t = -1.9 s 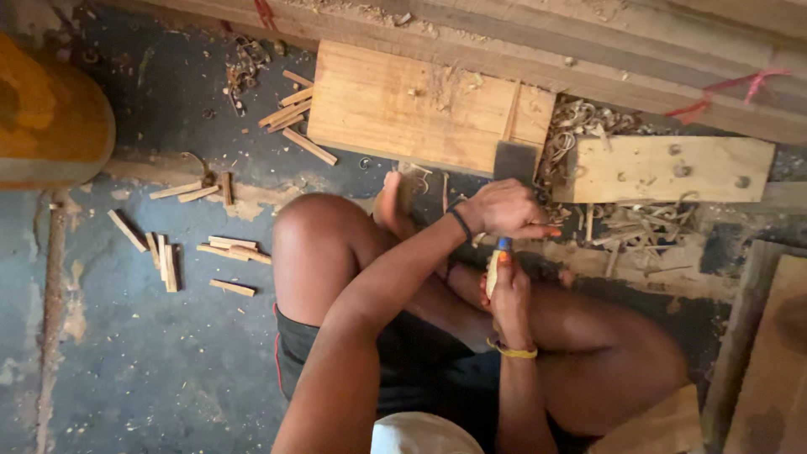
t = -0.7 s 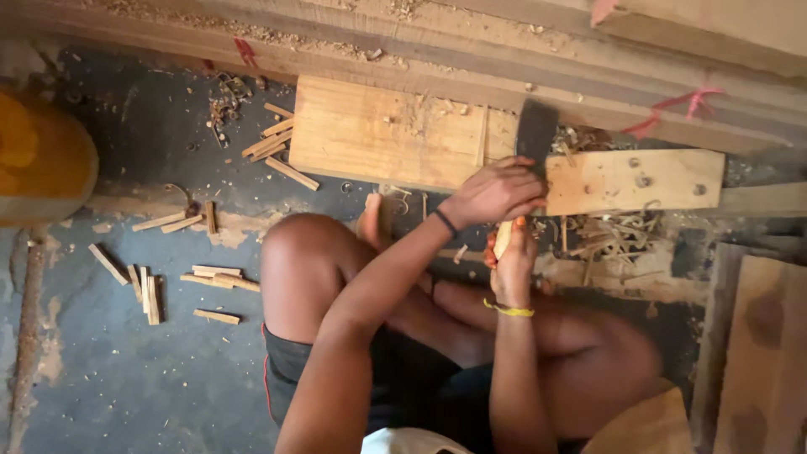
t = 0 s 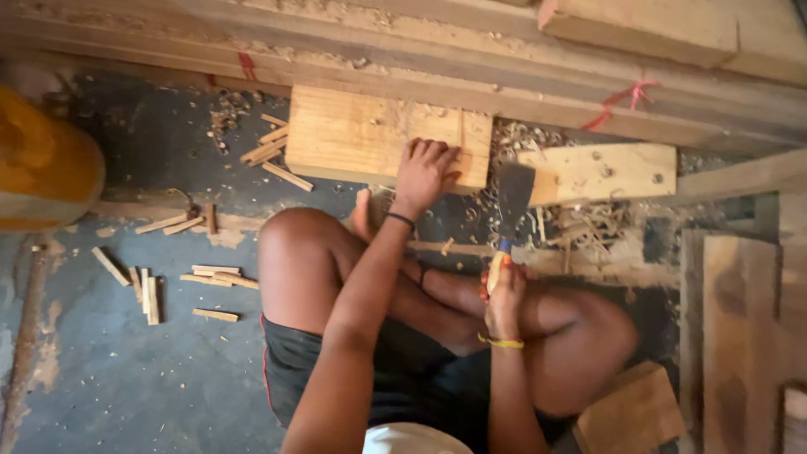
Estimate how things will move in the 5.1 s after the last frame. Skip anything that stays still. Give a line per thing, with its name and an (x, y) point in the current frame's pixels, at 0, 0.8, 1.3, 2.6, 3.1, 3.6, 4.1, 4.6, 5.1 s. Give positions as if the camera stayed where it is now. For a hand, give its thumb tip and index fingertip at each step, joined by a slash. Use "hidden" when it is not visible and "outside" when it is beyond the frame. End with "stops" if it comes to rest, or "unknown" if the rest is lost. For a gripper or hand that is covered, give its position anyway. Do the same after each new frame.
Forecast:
wide chisel with wooden handle: (508, 230) (487, 229) (471, 224) (467, 216) (464, 207) (466, 182) (467, 168) (536, 190) (525, 201)
left hand: (458, 174)/(457, 148) (496, 184)/(489, 141) (514, 213)/(493, 209) (504, 198)/(488, 198) (497, 192)/(498, 190) (502, 171)/(498, 172) (508, 160)/(499, 157) (472, 152)/(448, 119) (452, 152)/(446, 147)
right hand: (510, 257)/(493, 266) (495, 255)/(480, 268) (487, 255)/(473, 269) (475, 244)/(464, 265) (467, 234)/(457, 251) (465, 205)/(456, 228) (475, 193)/(462, 208) (535, 214)/(515, 223) (518, 227)/(506, 235)

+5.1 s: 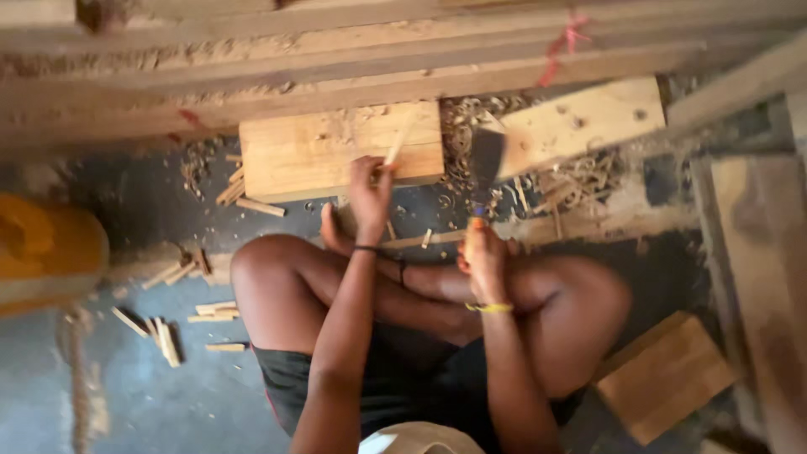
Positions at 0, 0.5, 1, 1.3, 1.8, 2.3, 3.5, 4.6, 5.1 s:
wide chisel with wooden handle: (480, 195) (427, 184) (418, 185) (438, 199) (404, 186) (411, 184) (414, 195) (409, 204) (410, 205)
thin wooden strip: (397, 145) hidden hidden hidden hidden hidden hidden (515, 187) (515, 187)
short wooden stick: (180, 274) (180, 274) (180, 274) (180, 274) (180, 274) (171, 279) (320, 174) hidden hidden
left hand: (389, 166)/(382, 162) (564, 168)/(551, 141) (293, 263)/(284, 256) (174, 344)/(167, 345) (111, 347)/(97, 340) (129, 308)/(123, 302) (281, 169)/(289, 163) (371, 174)/(368, 140) (371, 160)/(368, 137)
right hand: (478, 224)/(470, 234) (429, 218)/(423, 221) (413, 218)/(409, 221) (420, 231)/(427, 243) (394, 219)/(401, 224) (399, 219)/(406, 226) (399, 228)/(407, 236) (402, 235)/(405, 242) (403, 236)/(406, 245)

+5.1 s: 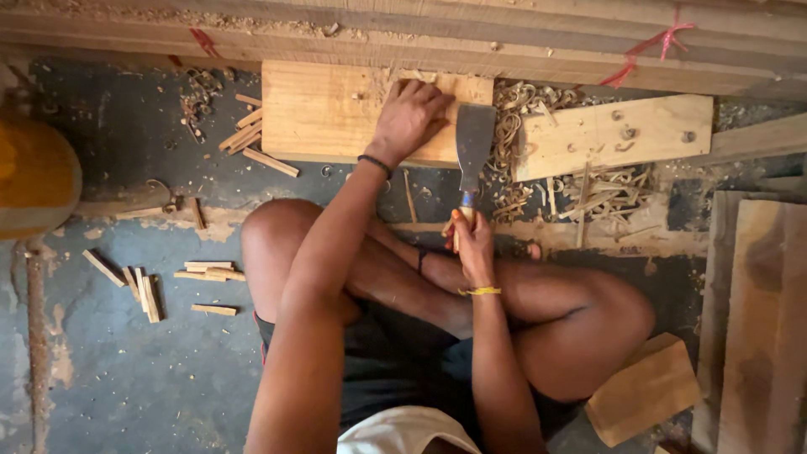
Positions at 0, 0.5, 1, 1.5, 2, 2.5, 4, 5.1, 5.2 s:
wide chisel with wooden handle: (469, 180) (472, 180) (477, 183) (456, 187) (457, 185) (457, 186) (457, 143) (486, 194) (486, 193)
left hand: (445, 125)/(450, 99) (443, 115)/(448, 81) (482, 138)/(471, 91) (501, 187)/(475, 181) (502, 182)/(478, 177) (500, 177)/(477, 171) (503, 138)/(478, 133) (451, 128)/(440, 96) (448, 128)/(440, 102)
right hand: (456, 212)/(455, 221) (464, 216)/(459, 219) (480, 215)/(472, 228) (466, 224)/(454, 236) (469, 223)/(454, 235) (468, 220)/(453, 232) (472, 171)/(453, 188) (489, 221)/(480, 234) (488, 219)/(479, 232)

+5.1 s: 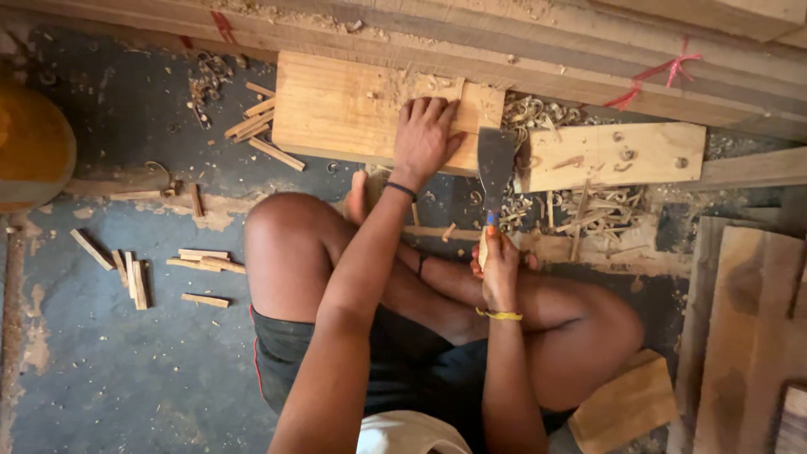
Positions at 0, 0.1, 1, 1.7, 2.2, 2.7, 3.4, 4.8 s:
wide chisel with wooden handle: (492, 202) (492, 200) (488, 203) (467, 190) (463, 186) (461, 176) (457, 163) (447, 151)
left hand: (463, 133)/(455, 99) (460, 133)/(455, 105) (481, 130)/(468, 98) (516, 183)/(504, 177) (510, 175)/(487, 175) (503, 170)/(489, 169) (506, 165)/(487, 161) (490, 142)/(484, 140)
right hand: (493, 228)/(482, 241) (492, 227)/(482, 239) (497, 230)/(477, 239) (478, 222)/(461, 234) (469, 218)/(452, 233) (463, 210)/(449, 229) (459, 194)/(446, 215) (454, 179)/(443, 202)

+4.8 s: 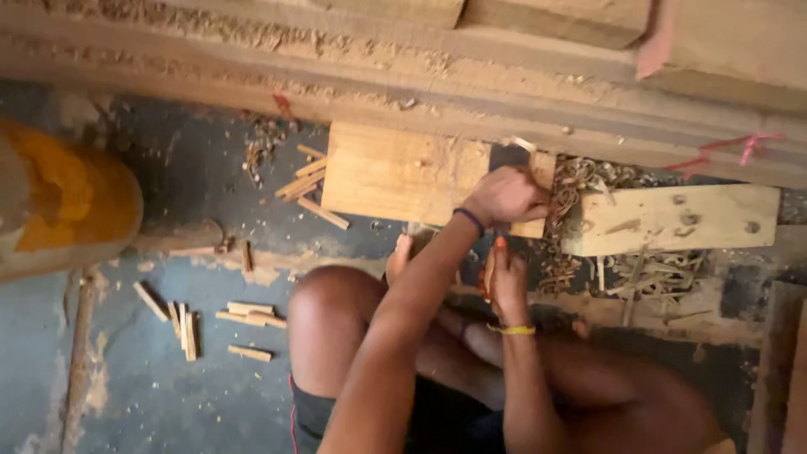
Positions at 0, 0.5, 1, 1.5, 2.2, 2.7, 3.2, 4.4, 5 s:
wide chisel with wooden handle: (501, 214) (528, 228) (546, 279) (526, 271) (522, 264) (518, 262) (518, 258) (516, 228) (514, 221)
left hand: (550, 213)/(542, 208) (584, 236)/(575, 231) (587, 292)/(571, 282) (569, 272)/(573, 264) (566, 262)/(563, 256) (564, 255)/(559, 248) (562, 253)/(554, 245) (556, 224)/(548, 221) (561, 229)/(557, 219)
right hand: (505, 244)/(490, 265) (540, 253)/(511, 268) (550, 304)/(528, 315) (534, 298)/(517, 313) (530, 291)/(515, 310) (521, 286)/(502, 308) (516, 284)/(498, 302) (515, 257)/(501, 277) (521, 246)/(503, 264)

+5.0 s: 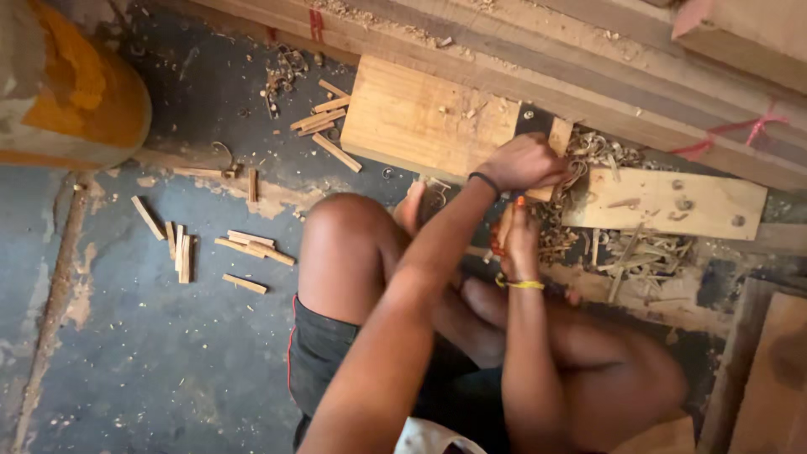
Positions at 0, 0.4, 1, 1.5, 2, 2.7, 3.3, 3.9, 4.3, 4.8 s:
wide chisel with wooden handle: (520, 177) (539, 221) (535, 225) (535, 224) (539, 227) (536, 221) (527, 217) (521, 206) (534, 185) (569, 194)
left hand: (564, 183)/(560, 174) (521, 165)/(522, 130) (514, 160)/(517, 135) (519, 149)/(516, 131) (520, 146)/(513, 112) (581, 243)/(574, 212) (574, 224)/(543, 213) (565, 210)/(547, 207) (574, 179)/(560, 176) (572, 211)/(565, 196)
right hand: (525, 201)/(506, 219) (534, 238)/(516, 251) (530, 260)/(518, 263) (527, 258)/(517, 262) (537, 260)/(521, 264) (542, 259)/(518, 265) (536, 250)/(512, 261) (521, 241)/(503, 252) (530, 214)/(511, 232) (568, 229)/(541, 237)

